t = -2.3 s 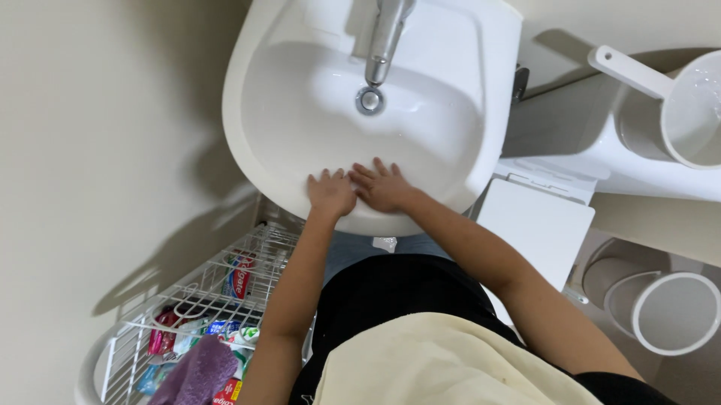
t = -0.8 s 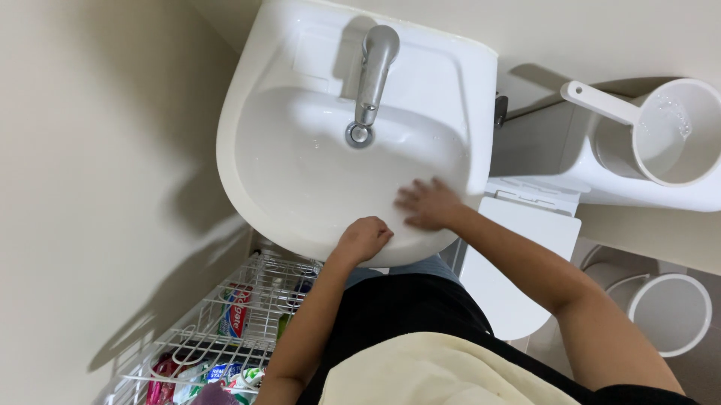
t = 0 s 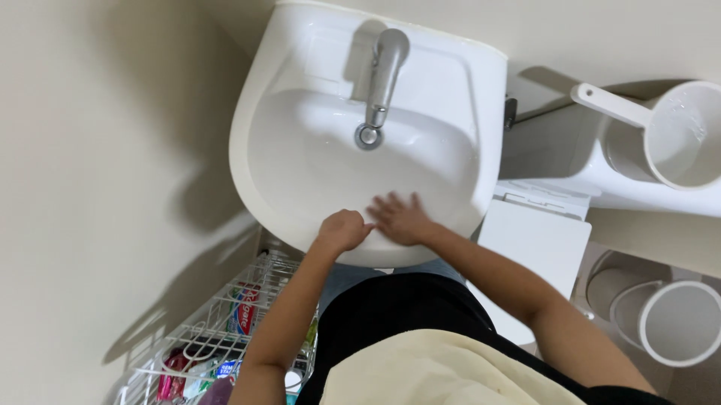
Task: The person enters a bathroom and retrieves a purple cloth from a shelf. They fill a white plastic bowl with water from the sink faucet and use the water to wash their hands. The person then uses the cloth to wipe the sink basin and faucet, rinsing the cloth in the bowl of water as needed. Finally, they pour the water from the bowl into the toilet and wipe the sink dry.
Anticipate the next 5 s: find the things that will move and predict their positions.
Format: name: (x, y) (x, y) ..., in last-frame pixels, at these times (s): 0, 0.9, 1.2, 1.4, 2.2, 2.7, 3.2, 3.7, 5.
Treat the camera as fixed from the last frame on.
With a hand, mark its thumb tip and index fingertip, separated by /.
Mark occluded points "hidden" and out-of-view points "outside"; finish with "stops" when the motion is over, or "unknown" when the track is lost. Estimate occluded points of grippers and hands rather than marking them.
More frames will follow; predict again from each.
left hand: (371, 227)/(355, 235) (319, 193)/(308, 182) (312, 189)/(304, 177) (314, 188)/(303, 174) (301, 184)/(302, 175) (302, 186)/(294, 167) (310, 186)/(301, 168) (333, 198)/(327, 193) (537, 243)/(540, 226)
right hand: (378, 225)/(372, 209) (312, 209)/(307, 185) (338, 223)/(327, 205) (325, 215)/(315, 194) (341, 164)/(359, 133) (281, 155)/(288, 120) (312, 219)/(301, 192) (352, 234)/(349, 216) (570, 213)/(561, 218)

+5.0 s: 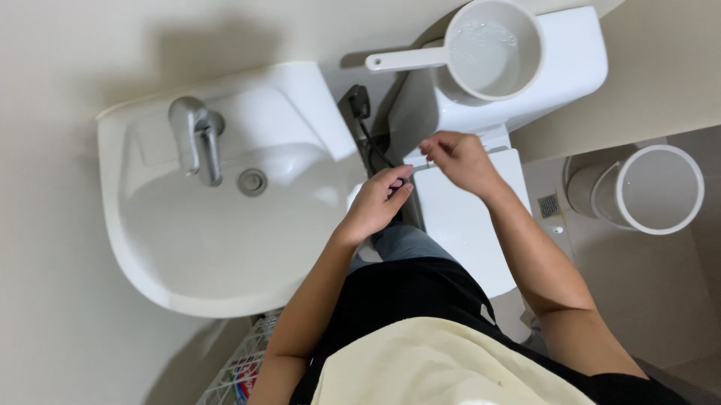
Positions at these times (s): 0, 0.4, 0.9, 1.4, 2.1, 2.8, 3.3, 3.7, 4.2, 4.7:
left hand: (410, 188)/(411, 169) (432, 163)/(435, 148) (402, 128)/(414, 130) (324, 179)/(339, 200) (326, 239)/(332, 231) (283, 258)/(277, 253) (262, 248)/(260, 239) (261, 247)/(260, 243) (255, 250)/(255, 246) (249, 253)/(245, 242)
right hand: (424, 146)/(423, 154) (453, 71)/(447, 83) (442, 64)/(438, 74) (340, 184)/(337, 196) (333, 216)/(324, 195) (321, 197)/(323, 163) (330, 198)/(326, 164) (253, 200)/(256, 167) (310, 186)/(319, 150) (263, 214)/(247, 188)

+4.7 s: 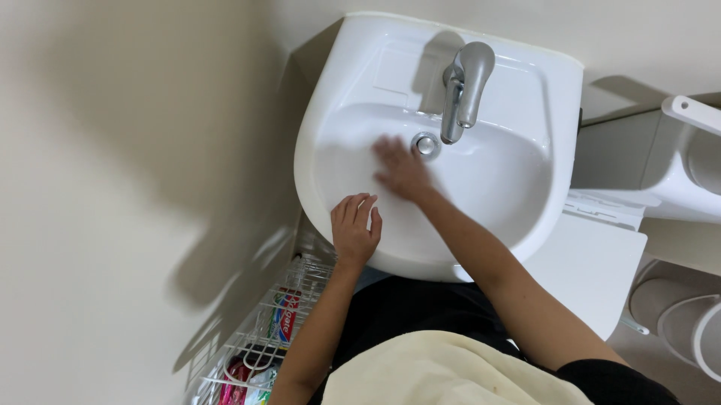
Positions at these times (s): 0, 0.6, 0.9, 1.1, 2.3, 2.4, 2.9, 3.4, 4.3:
left hand: (375, 208)/(377, 196) (374, 206)/(374, 194) (377, 213)/(364, 186) (383, 204)/(377, 189) (378, 200)/(379, 193) (376, 201)/(379, 192) (377, 201)/(375, 187) stops
right hand: (378, 177)/(375, 146) (358, 153)/(376, 126) (370, 232)/(354, 216) (444, 226)/(439, 204) (378, 197)/(397, 170) (375, 191)/(392, 163) (338, 205)/(336, 173) (390, 218)/(390, 192) (375, 178)/(376, 146)

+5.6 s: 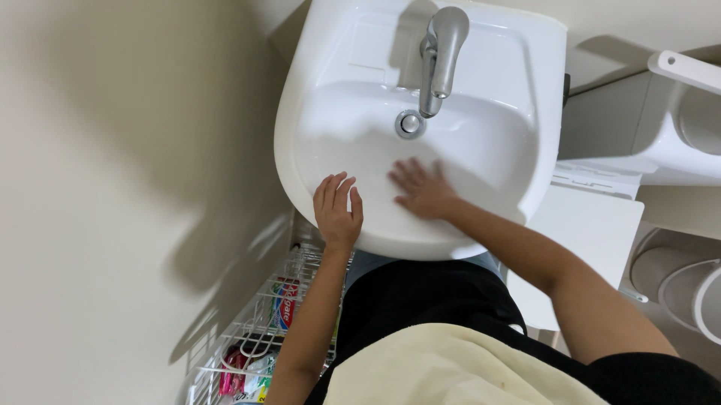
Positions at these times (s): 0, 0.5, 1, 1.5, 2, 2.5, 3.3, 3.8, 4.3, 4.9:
left hand: (355, 188)/(354, 178) (353, 191)/(347, 173) (343, 192)/(334, 174) (342, 192)/(334, 175) (346, 196)/(336, 174) (346, 194)/(338, 175) (345, 191)/(339, 175) (346, 188)/(344, 178) (346, 197)/(352, 178) (352, 188)/(352, 182)
right hand: (396, 200)/(393, 174) (342, 192)/(327, 161) (310, 168)/(314, 128) (328, 163)/(338, 132) (396, 228)/(382, 210) (344, 201)/(336, 171) (440, 175)/(444, 143) (423, 166)/(424, 135) (352, 221)/(341, 206) (356, 227)/(349, 211)

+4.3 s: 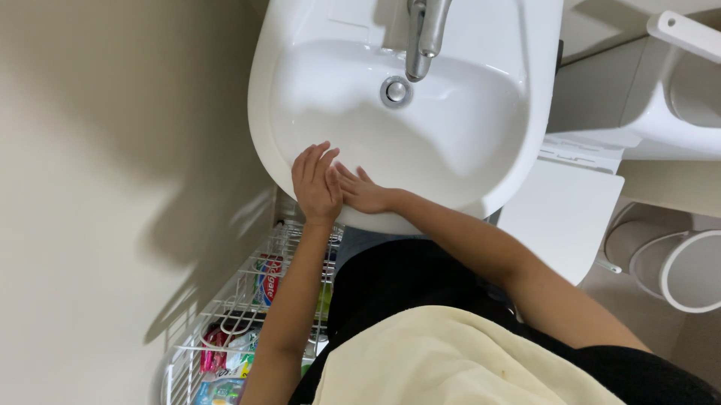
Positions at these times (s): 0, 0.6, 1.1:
left hand: (332, 169)/(339, 149) (339, 160)/(338, 153) (332, 155)/(329, 153)
right hand: (338, 195)/(326, 179) (342, 201)/(335, 185) (412, 179)/(413, 153)

